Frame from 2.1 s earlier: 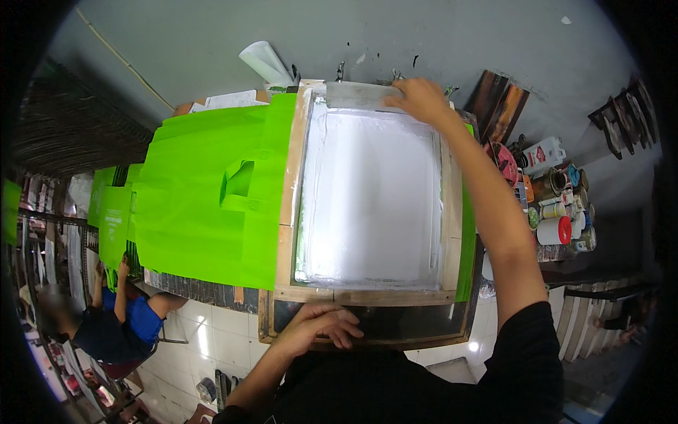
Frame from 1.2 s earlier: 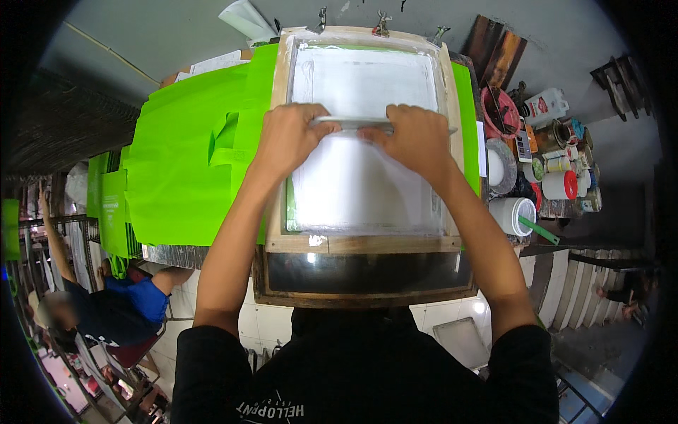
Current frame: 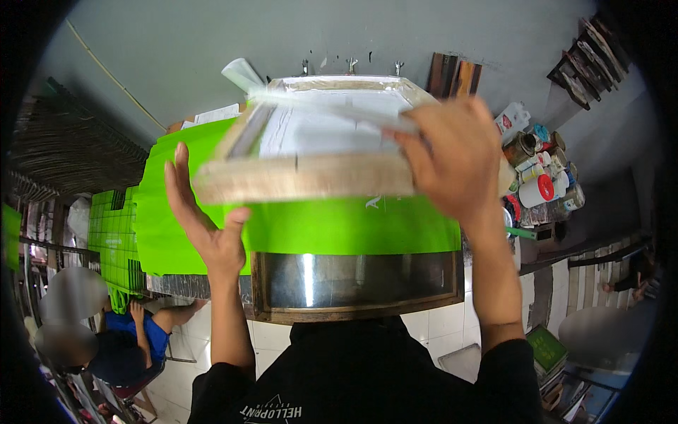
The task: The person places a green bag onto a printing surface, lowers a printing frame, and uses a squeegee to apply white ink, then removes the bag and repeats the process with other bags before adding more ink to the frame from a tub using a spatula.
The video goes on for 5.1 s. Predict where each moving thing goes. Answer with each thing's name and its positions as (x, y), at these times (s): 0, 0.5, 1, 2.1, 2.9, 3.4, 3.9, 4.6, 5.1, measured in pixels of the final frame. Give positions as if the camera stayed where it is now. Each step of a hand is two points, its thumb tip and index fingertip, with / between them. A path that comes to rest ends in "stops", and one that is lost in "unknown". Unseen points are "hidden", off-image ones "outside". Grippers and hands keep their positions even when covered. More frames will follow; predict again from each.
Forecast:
metal squeegee: (344, 110) hidden hidden hidden hidden hidden hidden (344, 217) (336, 238)
wooden screen printing frame: (339, 132) (340, 27) (360, 28) (363, 29) (331, 27) hidden hidden (349, 169) (348, 170)
green bag: (344, 220) (344, 180) (190, 212) (103, 209) stops
green bag: (169, 207) (169, 207) hidden (248, 193) (340, 194) (341, 192) (337, 188) (253, 187) (253, 187)
left hand: (255, 204)/(176, 162) (240, 204)/(238, 210) (156, 213)/(144, 203) (329, 262)/(334, 241) (426, 158)/(401, 113) (430, 149)/(397, 104) (430, 143)/(396, 99) (344, 264)/(347, 277) (346, 268)/(345, 283)
right hand: (401, 135)/(414, 127) outside outside outside outside unknown

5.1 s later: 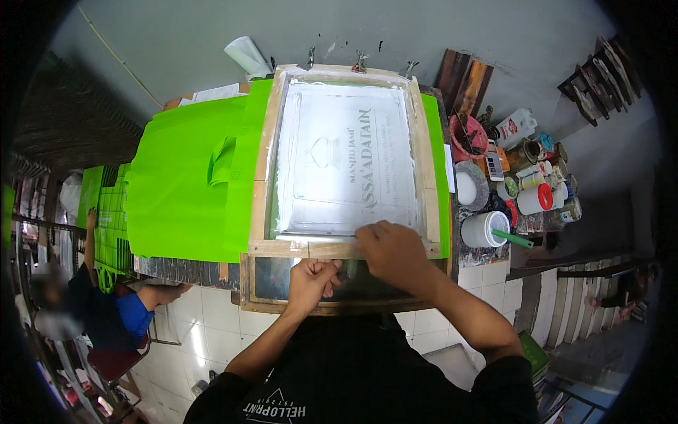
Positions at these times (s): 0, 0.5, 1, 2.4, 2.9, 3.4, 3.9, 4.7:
metal squeegee: (331, 230) (338, 92) (336, 77) (334, 236) (335, 194) hidden hidden hidden
wooden screen printing frame: (346, 159) (350, 165) (345, 157) (345, 157) (349, 139) (348, 16) (378, 17) (363, 18)
green bag: (244, 175) (244, 175) (244, 175) (244, 175) (244, 175) (331, 170) (199, 195) (118, 212)
left hand: (338, 261)/(336, 277) (332, 268)/(339, 271) (321, 127)/(320, 115) (308, 252)/(302, 225) (274, 226)/(173, 174) (231, 188)/(223, 194) (106, 197)/(100, 196) (167, 211)/(175, 215)
right hand: (363, 244)/(366, 237) (356, 103)/(362, 97) (349, 87)/(369, 77) (357, 245)/(371, 235) (396, 203)/(395, 182) outside outside outside

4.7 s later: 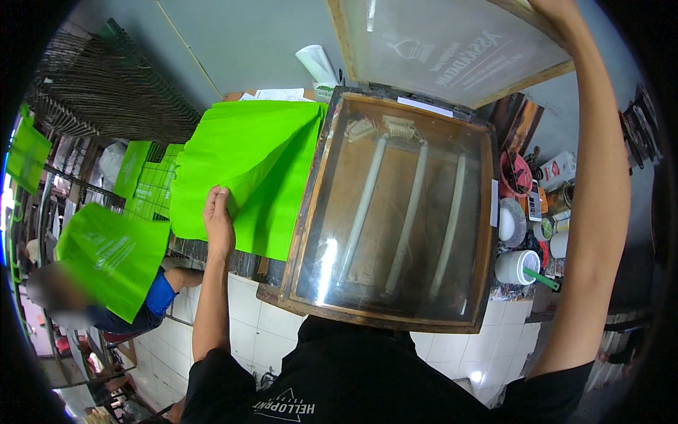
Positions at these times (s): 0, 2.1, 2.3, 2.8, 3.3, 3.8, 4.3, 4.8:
metal squeegee: hidden hidden outside (392, 243) (388, 245) (386, 249) (388, 243) (391, 236)
wooden screen printing frame: (445, 48) hidden (430, 69) (413, 179) (419, 180) stops
green bag: (244, 170) (409, 192) (337, 171) stops
left hand: (227, 192)/(234, 197) (495, 167)/(473, 120) (485, 142)/(475, 124) (367, 274)/(380, 274) (408, 157)/(427, 128) (420, 145)/(444, 127) (419, 143)/(440, 130) (339, 142)/(330, 125)

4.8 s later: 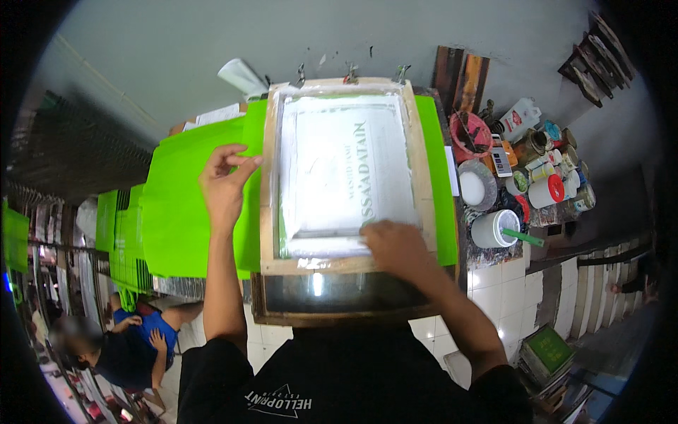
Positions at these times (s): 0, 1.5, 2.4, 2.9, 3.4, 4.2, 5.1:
metal squeegee: (339, 235) (340, 80) stops
white ink tub: (495, 229) (495, 229) (509, 234) (379, 272) (332, 231) (330, 199) (250, 218)
green spatula: (521, 236) (521, 236) (544, 237) (448, 290) (413, 260) (399, 238) (338, 134)
left hand: (257, 161)/(245, 147) (249, 290)/(240, 285) (401, 288)/(392, 249) (377, 308)/(383, 242) (336, 249)/(321, 225) (333, 215)/(305, 183) (275, 247)/(211, 214)
right hand: (367, 245)/(367, 235) (429, 89)/(436, 74) (491, 245)/(528, 233) (436, 330)/(452, 292) (437, 302)/(440, 302) (428, 238)/(417, 239) (326, 149)/(329, 139)

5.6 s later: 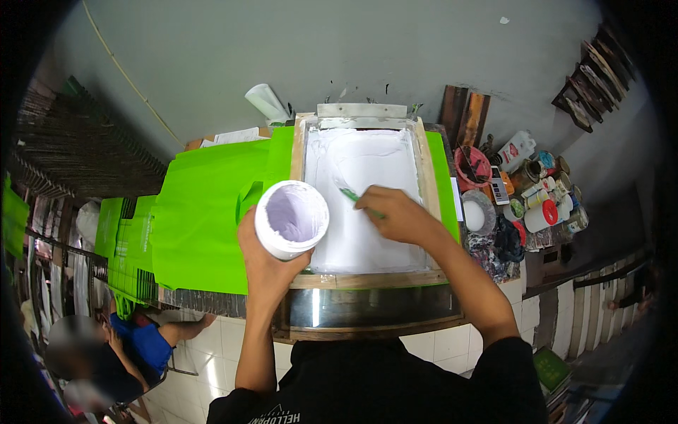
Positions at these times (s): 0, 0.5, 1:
white ink tub: (290, 219) (437, 219) (497, 256)
green spatula: (360, 201) (480, 193) (526, 249)
left hand: (309, 248)/(259, 208) (441, 258)/(421, 198) (399, 140)/(388, 111)
right hand: (370, 214)/(361, 209) (491, 236)/(507, 193) (489, 257)/(515, 253)

